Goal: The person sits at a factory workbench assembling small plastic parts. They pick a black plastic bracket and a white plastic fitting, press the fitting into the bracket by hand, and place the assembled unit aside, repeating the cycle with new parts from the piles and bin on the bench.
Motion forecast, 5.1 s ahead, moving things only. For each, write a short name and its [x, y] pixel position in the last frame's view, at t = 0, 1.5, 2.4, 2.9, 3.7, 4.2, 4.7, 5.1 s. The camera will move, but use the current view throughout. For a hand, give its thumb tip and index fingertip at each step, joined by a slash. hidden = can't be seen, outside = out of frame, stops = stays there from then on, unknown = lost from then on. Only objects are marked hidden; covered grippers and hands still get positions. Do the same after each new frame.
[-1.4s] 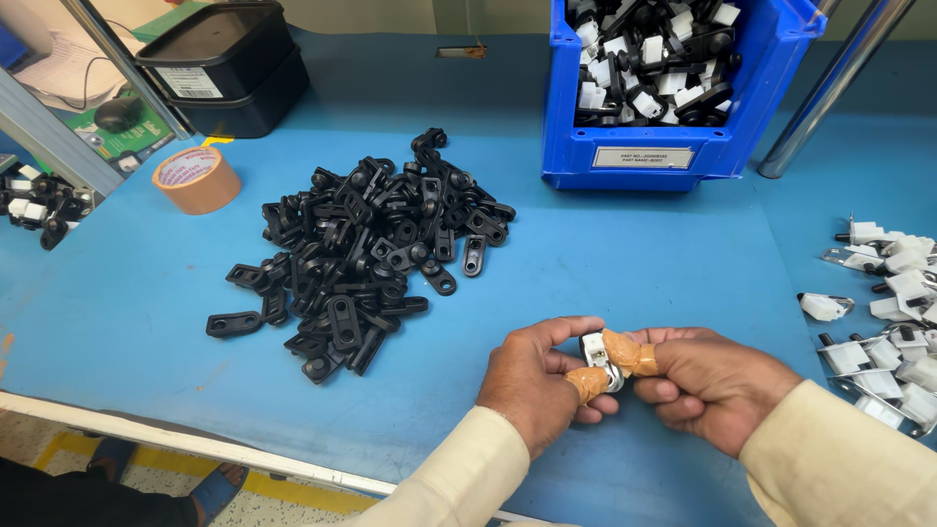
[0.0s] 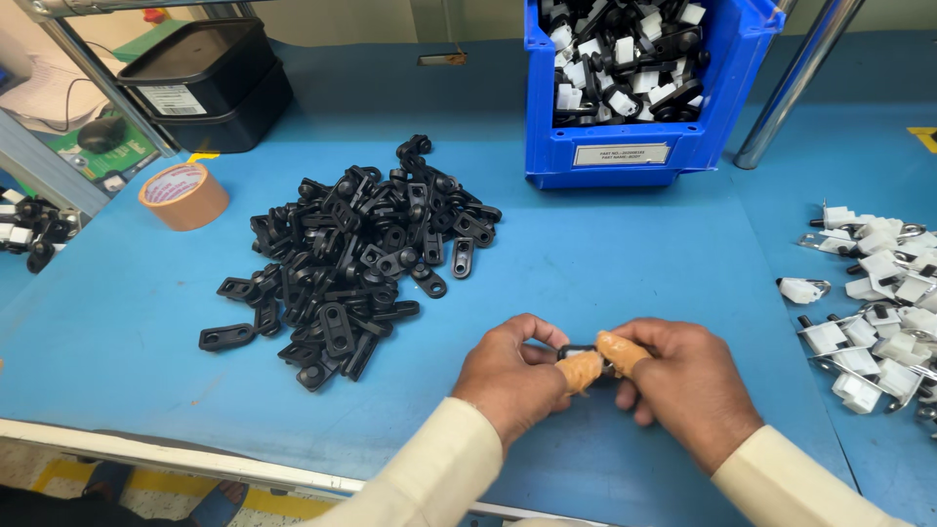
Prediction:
black bracket and white fitting assembly: [584, 362] [608, 348] [588, 355] [604, 370] [584, 361] [607, 362] [618, 379] [614, 53]
left hand: [573, 379]/[567, 341] [611, 370]/[605, 349] [588, 358]/[595, 360] [611, 395]/[596, 382] [582, 364]/[590, 373] [600, 376]/[604, 369] [608, 418]/[614, 388] [571, 444]/[567, 413]
right hand: [608, 349]/[599, 353] [646, 349]/[621, 336] [628, 388]/[604, 357] [634, 357]/[615, 355] [622, 389]/[606, 356] [647, 375]/[627, 332] [658, 373]/[641, 368] [657, 78]/[665, 57]

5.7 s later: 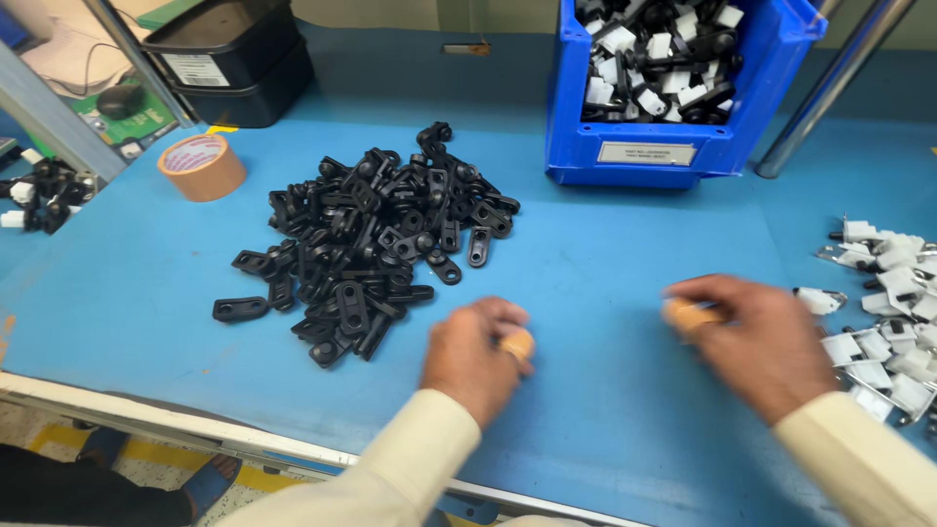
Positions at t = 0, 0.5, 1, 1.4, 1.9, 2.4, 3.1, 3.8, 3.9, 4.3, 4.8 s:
black plastic bracket: [479, 246] [479, 246] [475, 238] [472, 250] [590, 340] [594, 343] [643, 347] [632, 328] [621, 319] [618, 295] [623, 291]
white fitting with metal tab: [818, 302] [818, 302] [828, 295] [805, 276] [713, 308] [725, 286] [683, 326] [653, 315] [643, 308] [640, 285] [650, 245]
left hand: [521, 341]/[524, 325] [476, 257]/[466, 229] [478, 252]/[465, 226] [471, 253]/[454, 238] [568, 334]/[562, 319] [567, 340]/[566, 330] [622, 335]/[610, 327] [620, 328]/[614, 333] [611, 319]/[608, 328] [609, 281]/[617, 296] [622, 243]/[623, 257]
right hand: [685, 317]/[687, 304] [798, 313]/[816, 292] [810, 313]/[824, 279] [781, 298]/[793, 268] [703, 324]/[717, 289] [704, 299]/[722, 274] [685, 343]/[686, 319] [662, 330]/[665, 301] [654, 325]/[652, 295] [668, 301]/[652, 267] [660, 253]/[657, 234]

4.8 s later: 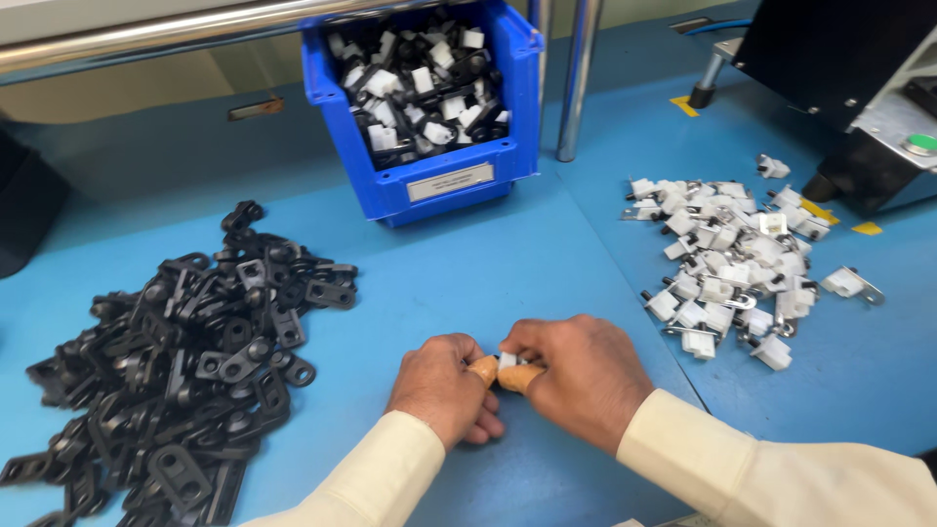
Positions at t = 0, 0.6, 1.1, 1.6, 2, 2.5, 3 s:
black plastic bracket: [504, 410] [508, 392] [515, 390] [513, 379] [510, 384] [500, 386] [503, 405]
white fitting with metal tab: [509, 360] [510, 370] [515, 368] [520, 359] [513, 379] [504, 387] [505, 408]
left hand: [482, 366]/[489, 379] [488, 418]/[500, 415] [490, 400]/[513, 395] [516, 398]/[497, 376] [520, 404]/[500, 367] [518, 413]/[497, 376] [517, 436]/[504, 389]
right hand: [520, 374]/[511, 348] [530, 375]/[506, 359] [534, 378]/[516, 355] [526, 361]/[523, 350] [532, 351]/[531, 375] [540, 379]/[519, 378] [542, 403]/[520, 403]

